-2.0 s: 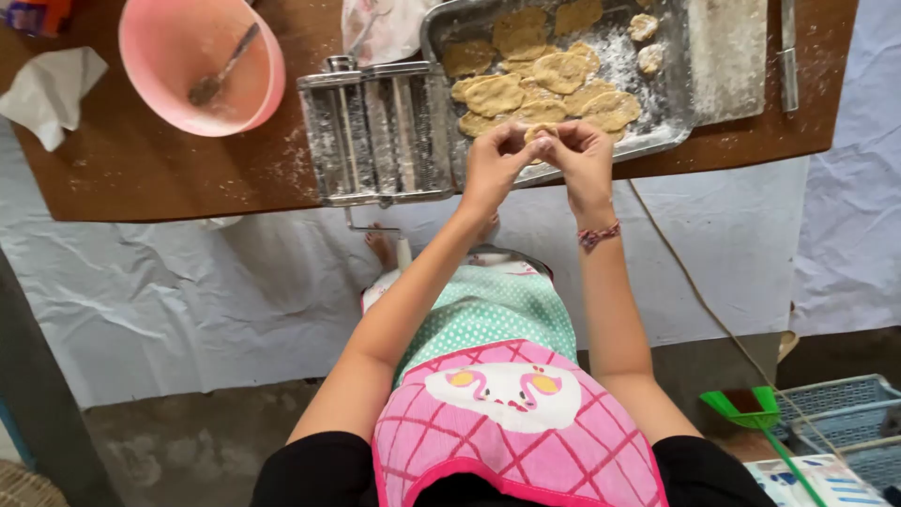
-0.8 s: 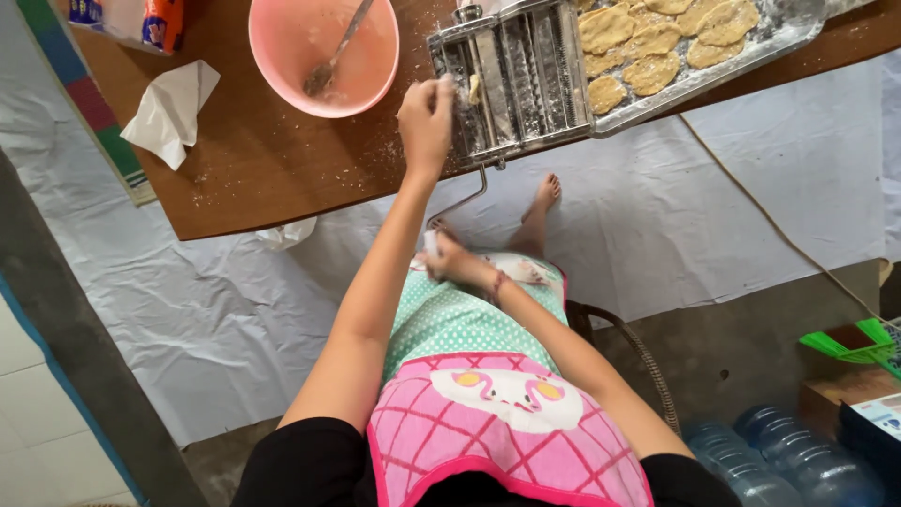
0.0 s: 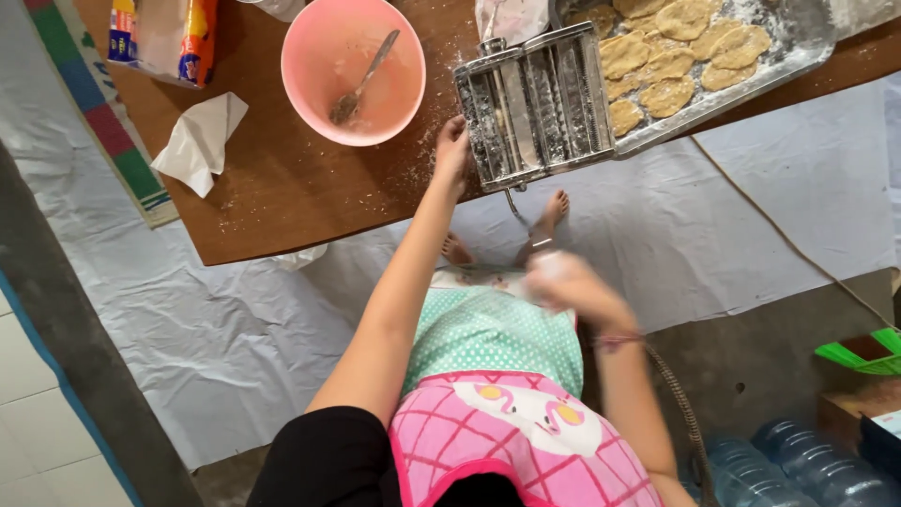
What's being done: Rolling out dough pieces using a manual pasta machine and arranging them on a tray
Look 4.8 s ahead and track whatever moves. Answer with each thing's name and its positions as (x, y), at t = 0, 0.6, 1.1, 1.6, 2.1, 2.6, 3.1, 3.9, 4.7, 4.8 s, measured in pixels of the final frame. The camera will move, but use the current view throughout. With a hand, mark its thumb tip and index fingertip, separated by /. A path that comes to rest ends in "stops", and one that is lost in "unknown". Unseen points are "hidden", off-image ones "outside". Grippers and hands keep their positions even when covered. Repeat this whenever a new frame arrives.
pasta machine crank handle: (536, 237) (470, 241) (470, 217) (554, 209) (529, 238) (472, 224) stops
yellow dough piece: (485, 107) (483, 115) (472, 101) (480, 113) (438, 126) (450, 158) (615, 180) (629, 99) (637, 98) (637, 98)
floured dough piece: outside outside outside outside outside outside outside outside outside (696, 8)
left hand: (471, 122)/(468, 117) (476, 101)/(481, 91) (460, 90)/(466, 81) (461, 125)/(468, 137) (448, 120)/(447, 120) (447, 146)/(453, 143) (621, 155)/(624, 160) (621, 104)/(615, 92) (692, 80)/(689, 86) (687, 48)/(666, 43)
right hand: (524, 277)/(539, 278) (452, 278)/(466, 287) (480, 231)/(517, 213) (538, 224)/(558, 217) (521, 281)/(522, 275) (460, 253)/(481, 247) (630, 169)/(627, 163) (659, 74)/(666, 60) outside (708, 12)/outside

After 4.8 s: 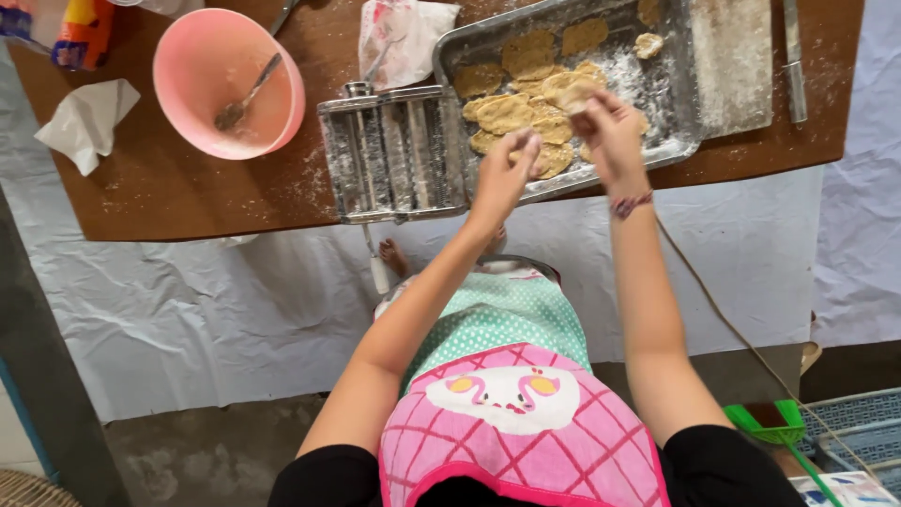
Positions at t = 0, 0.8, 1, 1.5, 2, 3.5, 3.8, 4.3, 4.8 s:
pasta machine crank handle: (372, 252) (372, 252) (372, 251) (378, 283) (383, 258) (398, 240) (333, 279) (353, 266) (439, 273)
floured dough piece: (577, 96) (326, 164) (327, 160) (332, 156) (385, 153) (322, 155) (335, 157) (386, 158) (331, 165)
left hand: (538, 141)/(534, 128) (336, 153)/(337, 159) (338, 147)/(335, 164) (330, 143)/(331, 159) (362, 144)/(373, 147) (327, 142)/(332, 144) (331, 155)/(333, 149) (372, 154)/(389, 154) (339, 163)/(341, 162)
right hand: (585, 103)/(581, 90) (395, 263)/(401, 272) (366, 281)/(414, 250) (360, 333)/(365, 329) (370, 314)/(373, 301) (392, 270)/(398, 278) (309, 330)/(327, 327) (332, 310)/(333, 295) (419, 309)/(431, 302)

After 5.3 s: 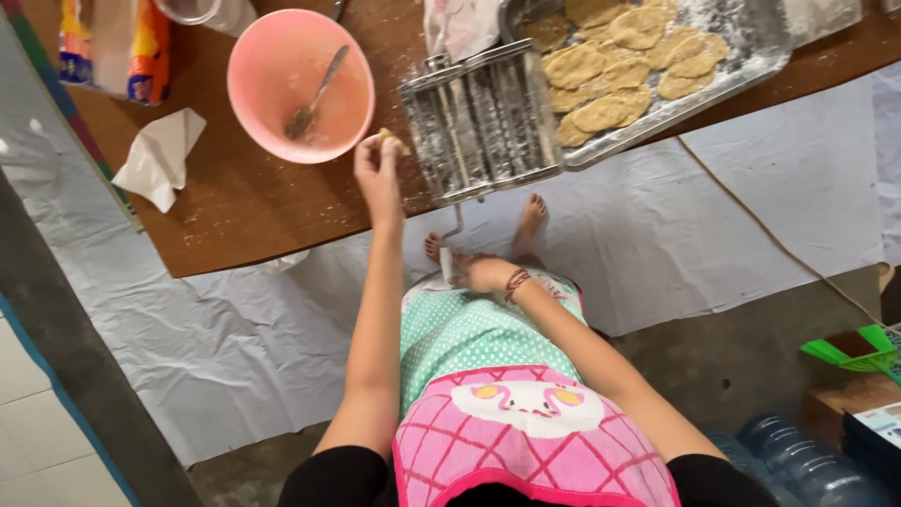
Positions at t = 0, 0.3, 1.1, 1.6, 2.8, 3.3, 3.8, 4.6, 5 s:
pasta machine crank handle: (445, 238) (451, 208) (451, 208) (451, 208) (451, 208) (451, 208) (442, 205) (399, 234) (393, 252)
floured dough piece: (390, 142) (467, 155) (665, 101) (668, 36) hidden hidden hidden hidden hidden
left hand: (391, 139)/(385, 135) (471, 150)/(469, 143) (662, 101)/(654, 95) (649, 43)/(648, 31) (467, 250)/(475, 245) (421, 232)/(423, 228) (426, 235)/(427, 233) (400, 227)/(417, 226) (408, 248)/(415, 250)
right hand: (446, 282)/(451, 260) (522, 205)/(509, 184) (690, 91)/(696, 78) (714, 22)/(712, 6) (474, 265)/(466, 261) (451, 228)/(446, 225) (452, 212)/(449, 208) (413, 251)/(401, 242) (409, 262)/(408, 259)

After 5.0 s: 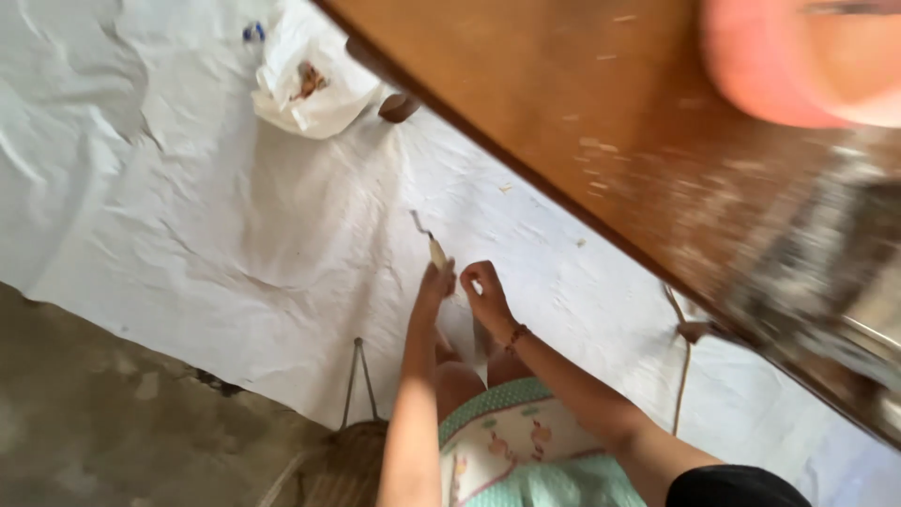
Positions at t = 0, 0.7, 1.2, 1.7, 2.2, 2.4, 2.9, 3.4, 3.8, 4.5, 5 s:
pasta machine crank handle: (431, 239) (687, 455) (744, 463) (777, 466) (778, 461) (776, 505) (816, 477) (790, 482) (752, 446) (713, 427) outside
left hand: (456, 253)/(453, 261) (654, 378)/(644, 389) (792, 399)/(773, 407) (787, 401)/(771, 399) (738, 365)/(728, 370) (735, 362)/(736, 364) (728, 359)/(728, 360) (790, 389)/(767, 404) (723, 352)/(713, 369) (738, 447)/(693, 472) outside
right hand: (462, 274)/(463, 270) (714, 472)/(683, 467) (778, 477)/(738, 456) (809, 467)/(771, 456) outside/(823, 467) outside outside outside outside outside outside

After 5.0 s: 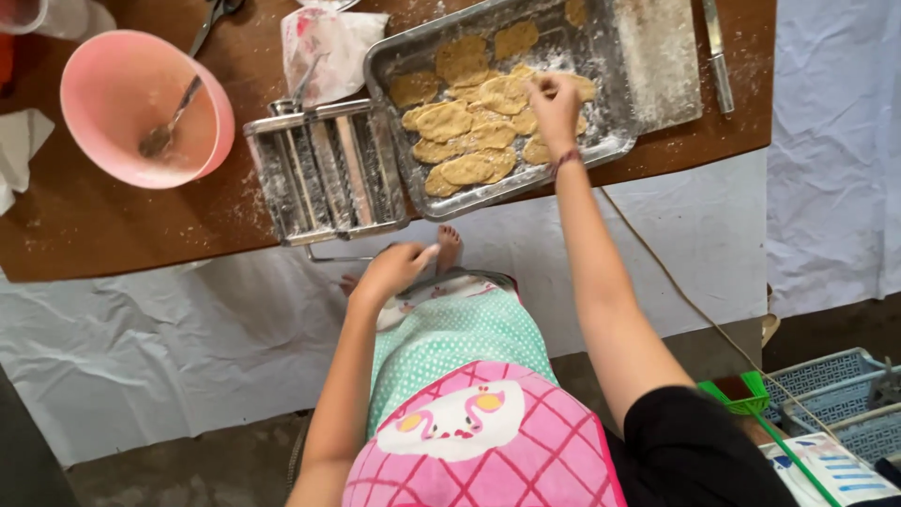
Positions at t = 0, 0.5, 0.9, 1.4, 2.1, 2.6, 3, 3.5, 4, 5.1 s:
pasta machine crank handle: (377, 258) (363, 282) (346, 269) (332, 260) (339, 266) (397, 280) (271, 288) (372, 276) (264, 290) (389, 252)
floured dough piece: (543, 86) (374, 220) (283, 203) (311, 190) (342, 177) (293, 187) (242, 198) (256, 171) (275, 173) (272, 190)
left hand: (437, 245)/(425, 270) (377, 226)/(373, 229) (273, 196)/(262, 216) (309, 167)/(288, 177) (311, 165)/(335, 164) (306, 182)/(312, 177) (236, 191)/(236, 184) (254, 169)/(261, 163) (255, 174)/(259, 170) (276, 187)/(279, 187)
right hand: (522, 83)/(531, 92) (369, 228)/(369, 226) (372, 270)/(366, 265) (336, 289)/(350, 265) (318, 291)/(357, 274) (381, 299)/(396, 308) (249, 319)/(260, 335) (358, 308)/(370, 321) (242, 338)/(262, 344) (380, 286)/(408, 273)

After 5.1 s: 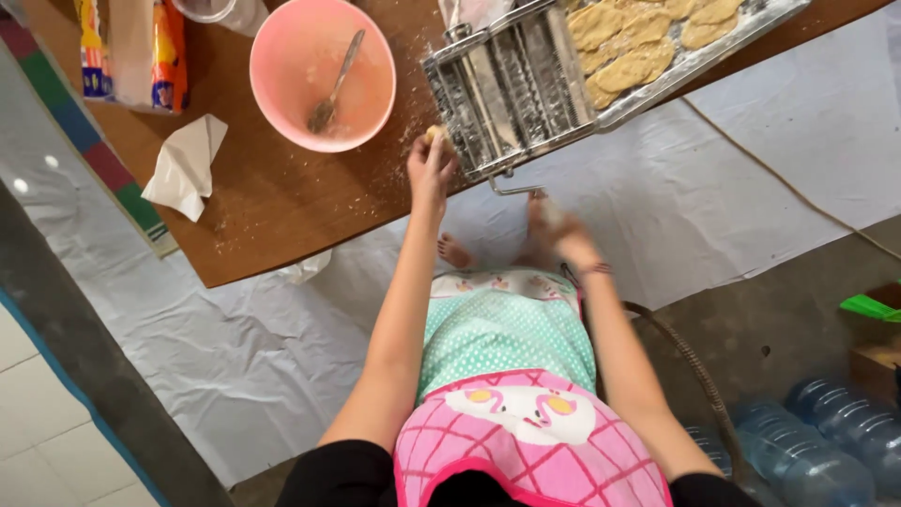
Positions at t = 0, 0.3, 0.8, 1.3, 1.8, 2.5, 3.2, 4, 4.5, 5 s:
pasta machine crank handle: (535, 192) (474, 212) (484, 217) (484, 217) (484, 217) (484, 217) (484, 217) (462, 219) (558, 211) (450, 244)
floured dough piece: (435, 137) (441, 161) (662, 118) outside outside outside hidden hidden hidden hidden
flat tan dough piece: hidden hidden hidden outside outside outside (546, 139) (470, 95) (474, 111) (480, 103)
left hand: (442, 131)/(439, 134) (447, 161)/(442, 161) (678, 97)/(668, 96) outside outside outside (546, 133)/(542, 144) (476, 96)/(463, 118) (440, 108)/(437, 119) (456, 110)/(460, 111)
right hand: (532, 227)/(559, 207) (451, 249)/(475, 245) (645, 142)/(640, 109) outside outside outside (552, 121)/(543, 124) (454, 250)/(462, 242) (552, 244)/(563, 247) (444, 289)/(449, 287)

